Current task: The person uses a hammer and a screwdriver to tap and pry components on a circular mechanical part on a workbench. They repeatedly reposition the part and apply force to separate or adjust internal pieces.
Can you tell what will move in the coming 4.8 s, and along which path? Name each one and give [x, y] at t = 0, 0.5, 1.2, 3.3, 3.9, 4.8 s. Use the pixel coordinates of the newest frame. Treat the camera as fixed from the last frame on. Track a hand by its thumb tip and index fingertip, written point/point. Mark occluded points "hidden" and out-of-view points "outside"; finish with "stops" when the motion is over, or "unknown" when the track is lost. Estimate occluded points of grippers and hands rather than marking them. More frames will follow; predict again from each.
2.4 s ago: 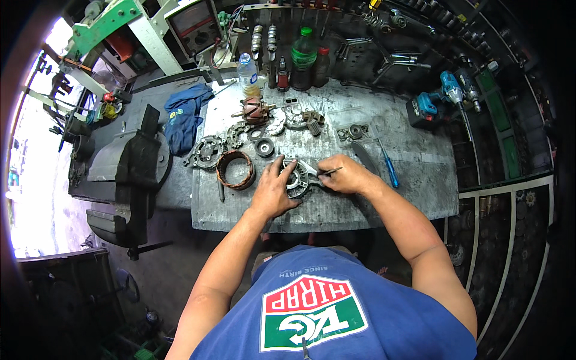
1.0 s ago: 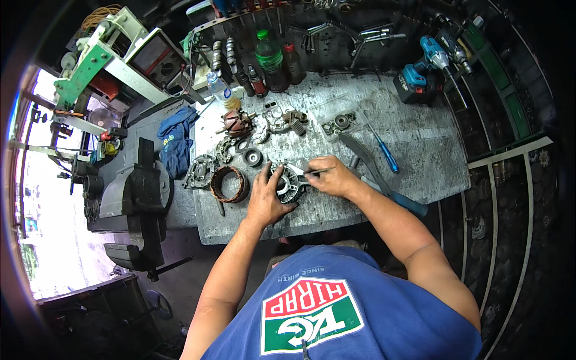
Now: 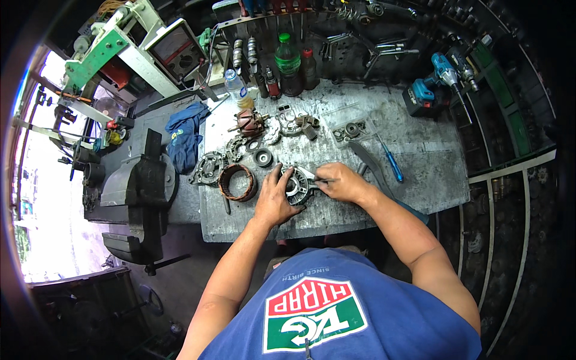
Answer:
thin dark metal scraping tool: [324, 180] [324, 178] [318, 176] [319, 181] [324, 179] [423, 195]
left hand: [300, 207]/[290, 167] [301, 206]/[291, 167] [300, 207]/[292, 166] [302, 210]/[292, 169] [302, 207]/[293, 166] [271, 182]/[304, 184]
right hand: [316, 183]/[321, 180] [316, 182]/[323, 178] [317, 182]/[320, 178] [323, 187]/[323, 180] [324, 184]/[326, 178] [406, 185]/[407, 181]

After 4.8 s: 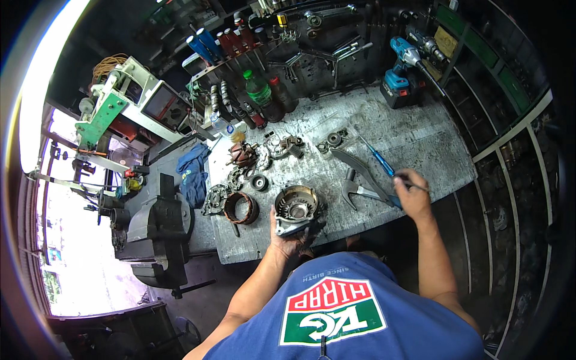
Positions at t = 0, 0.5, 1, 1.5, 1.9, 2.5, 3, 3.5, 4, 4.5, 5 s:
thin dark metal scraping tool: [413, 184] [407, 160] [401, 161] stops
gray-handled wire brush: [363, 171] [363, 171] [366, 169] [349, 218] [329, 225] [328, 226] [320, 231] [325, 224] [326, 215] [321, 234] [327, 219]
left hand: [270, 203]/[300, 199] [267, 216]/[295, 201] [288, 202]/[284, 202] [295, 202]/[289, 186] [306, 209]/[295, 188] [306, 205]/[299, 186] [308, 199]/[303, 181] [308, 200]/[302, 183] [304, 196]/[298, 180] [309, 203]/[304, 183] [311, 202]/[306, 183]
right hand: [397, 179]/[398, 175] [411, 163]/[409, 151] [370, 188]/[373, 170] [355, 222]/[346, 199] [336, 233]/[327, 216] [337, 232]/[323, 217] [330, 239]/[323, 222] [337, 233]/[327, 217] [327, 232]/[320, 217] [330, 239]/[322, 224] [336, 233]/[335, 226]

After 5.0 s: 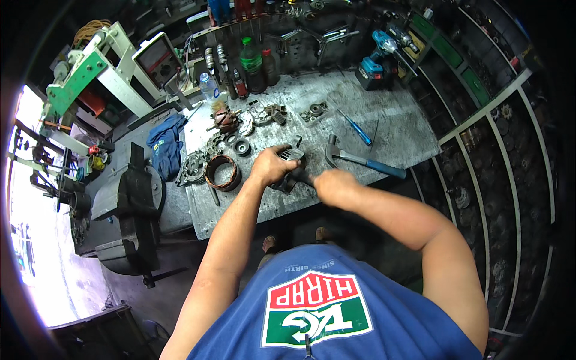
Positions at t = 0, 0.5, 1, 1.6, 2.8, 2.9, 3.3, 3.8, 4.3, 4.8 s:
silver vented alternator front housing: [289, 166] [289, 167] [289, 168] [285, 168] [287, 174] [286, 172] [290, 166] [306, 170] [303, 174] [288, 170]
gray-handled wire brush: [312, 182] [315, 192] [304, 205] [317, 186] [312, 194] [313, 193] [315, 175] [319, 201] [312, 209] [315, 189]
left hand: [297, 164]/[288, 149] [297, 164]/[286, 149] [293, 170]/[285, 149] [286, 162]/[273, 148] [292, 155]/[279, 123] [289, 163]/[284, 141] [287, 189]/[279, 139] [289, 185]/[300, 147] [286, 186]/[297, 152] [282, 193]/[280, 167]
right hand: [324, 193]/[320, 188] [319, 200]/[312, 187] [313, 209]/[305, 199] [328, 199]/[315, 180] [321, 206]/[313, 188] [322, 204]/[313, 186] [333, 190]/[317, 170] [325, 202]/[316, 185] [321, 215]/[314, 195] [321, 203]/[314, 185]

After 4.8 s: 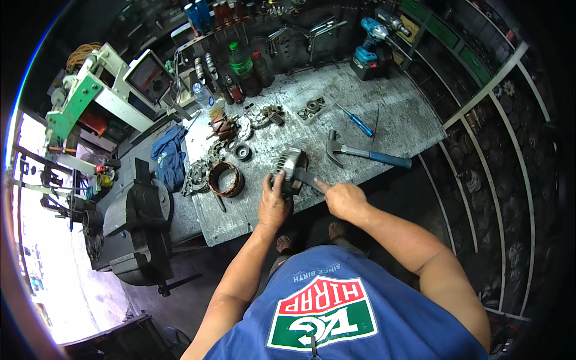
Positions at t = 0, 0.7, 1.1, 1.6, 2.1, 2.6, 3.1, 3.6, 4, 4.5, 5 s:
silver vented alternator front housing: [291, 170] [294, 170] [292, 171] [288, 169] [285, 167] [271, 166] [273, 167] [271, 185] [247, 177] [186, 134] [189, 142]
gray-handled wire brush: [320, 186] [314, 197] [313, 204] [315, 184] [309, 200] [356, 205] [353, 197] [339, 187] [341, 184] [341, 194] [339, 197]
left hand: [287, 194]/[281, 168] [283, 192]/[281, 169] [281, 193]/[274, 167] [281, 190]/[269, 163] [276, 191]/[260, 162] [276, 194]/[253, 170] [271, 190]/[260, 182] [268, 196]/[276, 192] [237, 199]/[244, 196] [182, 142]/[189, 145] [210, 184]/[185, 167]
right hand: [326, 201]/[318, 182] [320, 201]/[311, 183] [312, 202]/[307, 187] [315, 197]/[312, 180] [314, 208]/[305, 192] [356, 218]/[357, 199] [353, 209]/[351, 184] [341, 199]/[336, 177] [344, 201]/[344, 179] [337, 207]/[346, 185] [333, 207]/[342, 185]

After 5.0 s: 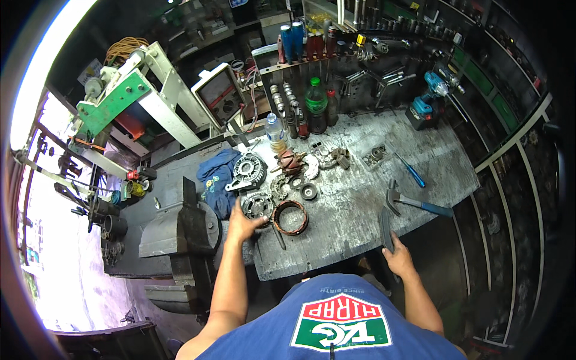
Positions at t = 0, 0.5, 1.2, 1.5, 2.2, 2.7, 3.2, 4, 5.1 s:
gray-handled wire brush: [389, 241] [390, 231] [405, 244] [381, 231] [365, 214] [369, 218] [378, 230] [386, 241] [400, 240]
round gray alternator rear cover: [257, 208] [245, 220] [366, 219] [360, 221] [360, 222] [360, 221] [361, 221] [360, 220] [366, 222]
left hand: [264, 217]/[236, 195] [261, 231]/[224, 216] [356, 237]/[336, 207] [355, 238]/[332, 207] [358, 239]/[338, 208] [356, 239]/[336, 208] [355, 240]/[335, 208] [354, 239]/[334, 208] [361, 242]/[335, 209]
right hand: [384, 250]/[393, 230] [388, 242]/[391, 221] [408, 253]/[402, 233] [388, 244]/[380, 228] [376, 228]/[368, 214] [379, 231]/[370, 215] [386, 241]/[377, 225] [394, 253]/[387, 238] [405, 251]/[399, 234]

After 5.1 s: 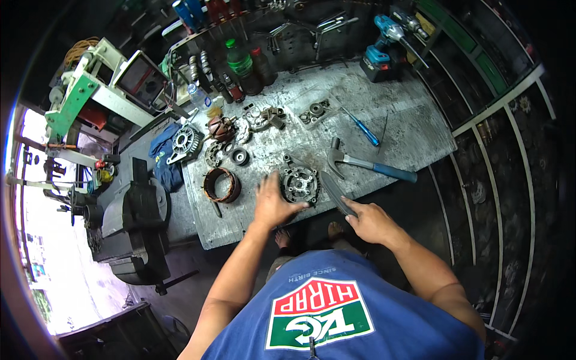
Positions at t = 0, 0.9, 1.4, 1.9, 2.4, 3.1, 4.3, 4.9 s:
gray-handled wire brush: [344, 205] [318, 177] [339, 198] [336, 203] [325, 199] [322, 213] [318, 168] [323, 168]
left hand: [303, 206]/[273, 170] [305, 204]/[282, 168] [301, 202]/[274, 167] [300, 207]/[289, 172] stops
right hand: [349, 218]/[344, 198] [327, 191]/[321, 175] [344, 212]/[339, 192] [339, 211]/[335, 195] [327, 210]/[327, 193] [326, 225]/[326, 205] [322, 185]/[321, 167] [326, 184]/[324, 167]

